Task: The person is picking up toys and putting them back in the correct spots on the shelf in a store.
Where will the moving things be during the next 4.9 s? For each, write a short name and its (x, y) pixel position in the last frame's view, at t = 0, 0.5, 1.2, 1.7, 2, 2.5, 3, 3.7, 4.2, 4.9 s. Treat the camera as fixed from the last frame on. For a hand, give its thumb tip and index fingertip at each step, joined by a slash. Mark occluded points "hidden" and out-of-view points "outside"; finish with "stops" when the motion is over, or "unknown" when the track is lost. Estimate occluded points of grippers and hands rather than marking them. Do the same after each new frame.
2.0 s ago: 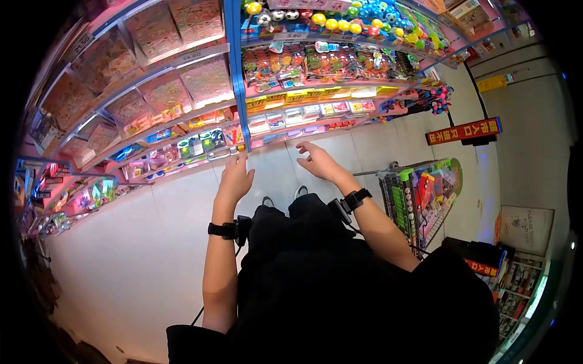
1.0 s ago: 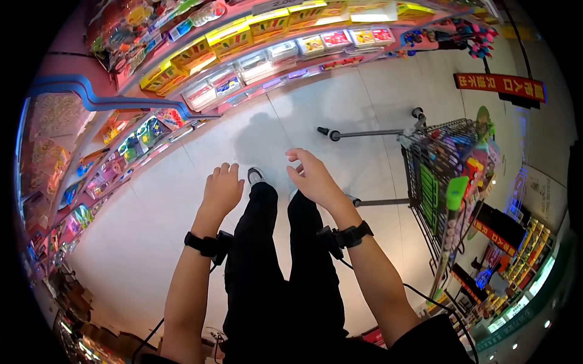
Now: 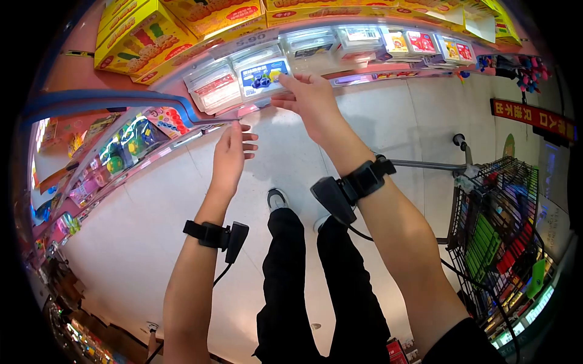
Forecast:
clear candy box with blue label: (265, 77) (278, 116) (247, 145) (216, 87) (221, 88) (220, 89) (234, 83) (217, 92) stops
clear candy box with blue label: hidden hidden hidden hidden hidden hidden (293, 42) (277, 28) (315, 90) (313, 117)
left hand: (239, 123)/(250, 130) (245, 116)/(251, 108) (239, 154)/(241, 122) (214, 100)/(214, 84) (218, 100)/(224, 84) (223, 96)/(225, 75) (249, 120)/(260, 100) (242, 85)/(240, 47) (274, 81)/(267, 70) (290, 127)/(295, 111)
right hand: (282, 73)/(284, 77) (301, 112)/(305, 107) (255, 165)/(261, 132) (292, 162)/(292, 148) (317, 173)/(319, 160) (332, 150)/(332, 139) (290, 69)/(293, 64) (254, 48)/(262, 35) (291, 108)/(303, 86) (304, 131)/(306, 107)

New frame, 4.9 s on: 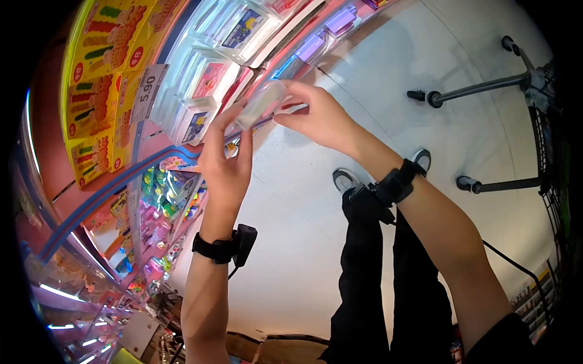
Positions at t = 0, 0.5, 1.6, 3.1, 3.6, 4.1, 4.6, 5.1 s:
clear candy box with blue label: (261, 105) (288, 134) (281, 177) (197, 98) (204, 97) (210, 87) stops
clear candy box with blue label: outside outside outside outside outside outside (283, 2) (310, 38)
left hand: (250, 128)/(237, 111) (282, 164)/(277, 149) (302, 196)/(248, 168) (272, 174)/(254, 155) (284, 174)/(267, 154) (296, 121)/(287, 95) (268, 52)/(242, 31) (285, 59)/(272, 35)
right hand: (277, 119)/(269, 90) (293, 140)/(271, 115) (294, 188)/(283, 135) (215, 84)/(190, 95) (214, 89)/(196, 94) outside (285, 34)/outside (340, 1)/(318, 27)

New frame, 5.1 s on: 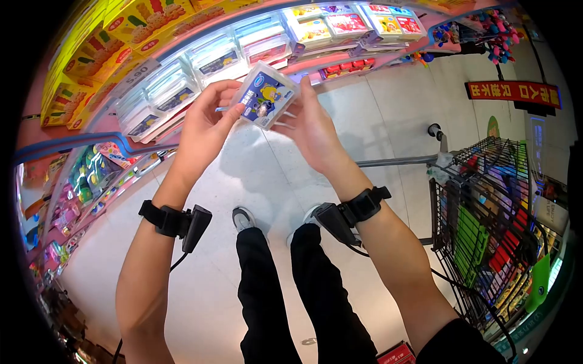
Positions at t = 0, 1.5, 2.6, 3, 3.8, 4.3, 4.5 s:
clear candy box with blue label: (265, 96) (230, 53) hidden hidden hidden hidden hidden
left hand: (243, 106)/(243, 84) (253, 65)/(250, 30) (319, 52)/(317, 29) (372, 361)/(424, 308) unknown
right hand: (299, 83)/(275, 90) (348, 110)/(342, 103) (381, 169)/(377, 162) (446, 300)/(445, 288) unknown

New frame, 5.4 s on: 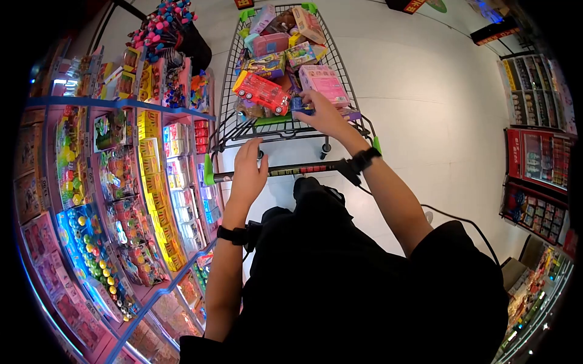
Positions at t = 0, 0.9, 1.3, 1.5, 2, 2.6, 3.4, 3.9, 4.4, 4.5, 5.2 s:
red and yellow toy truck: (262, 93) (249, 86) (232, 143) (210, 179) (180, 281) (184, 304) (195, 314) (219, 325) (220, 316) (222, 309) (319, 274)
left hand: (265, 157)/(261, 141) (243, 175)/(230, 155) (250, 187)/(233, 165) (222, 212)/(225, 193) (189, 296)/(172, 296) (194, 318)/(178, 318) (193, 331)/(181, 328) (225, 327)/(207, 333) (220, 323)/(209, 321) (221, 314)/(212, 312) (302, 281)/(300, 264)
right hand: (295, 116)/(301, 95) (258, 110)/(263, 70) (256, 188)/(252, 117) (223, 217)/(211, 161) (188, 273)/(179, 259) (183, 296)/(178, 285) (188, 300)/(203, 297) (204, 324)/(215, 319) (208, 315)/(214, 313) (213, 312)/(218, 310) (328, 286)/(314, 271)

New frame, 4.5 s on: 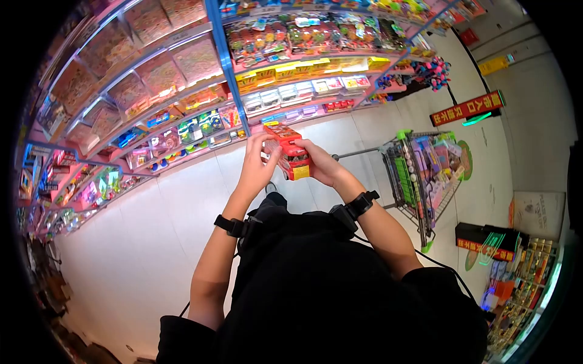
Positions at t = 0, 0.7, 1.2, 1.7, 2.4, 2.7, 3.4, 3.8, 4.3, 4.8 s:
red and yellow toy truck: (290, 152) (370, 251) (353, 252) (387, 256) (384, 247) (328, 215) (302, 164) (311, 143) (318, 128) (329, 119)
left hand: (280, 151)/(272, 136) (371, 238)/(357, 231) (358, 244)/(334, 224) (395, 247)/(378, 229) (388, 243)/(369, 228) (328, 209)/(318, 207) (302, 159)/(296, 159) (311, 139)/(304, 139) (319, 126)/(313, 125) (316, 114)/(317, 102)
right hand: (297, 140)/(284, 145) (382, 261)/(375, 245) (366, 268)/(359, 244) (397, 271)/(394, 250) (379, 272)/(390, 253) (325, 230)/(334, 219) (296, 174)/(307, 169) (306, 151)/(314, 147) (313, 137)/(320, 135) (325, 127)/(331, 126)

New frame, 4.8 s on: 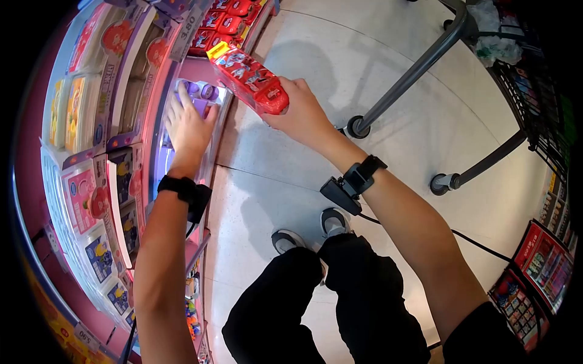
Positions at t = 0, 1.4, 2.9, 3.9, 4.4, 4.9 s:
red and yellow toy truck: (249, 79) (195, 68) (192, 66) hidden hidden hidden
left hand: (213, 104)/(180, 83) (205, 115)/(184, 92) (224, 70)/(202, 45) outside unknown
right hand: (265, 115)/(275, 88) (208, 84)/(205, 55) (273, 103)/(271, 79) outside unknown

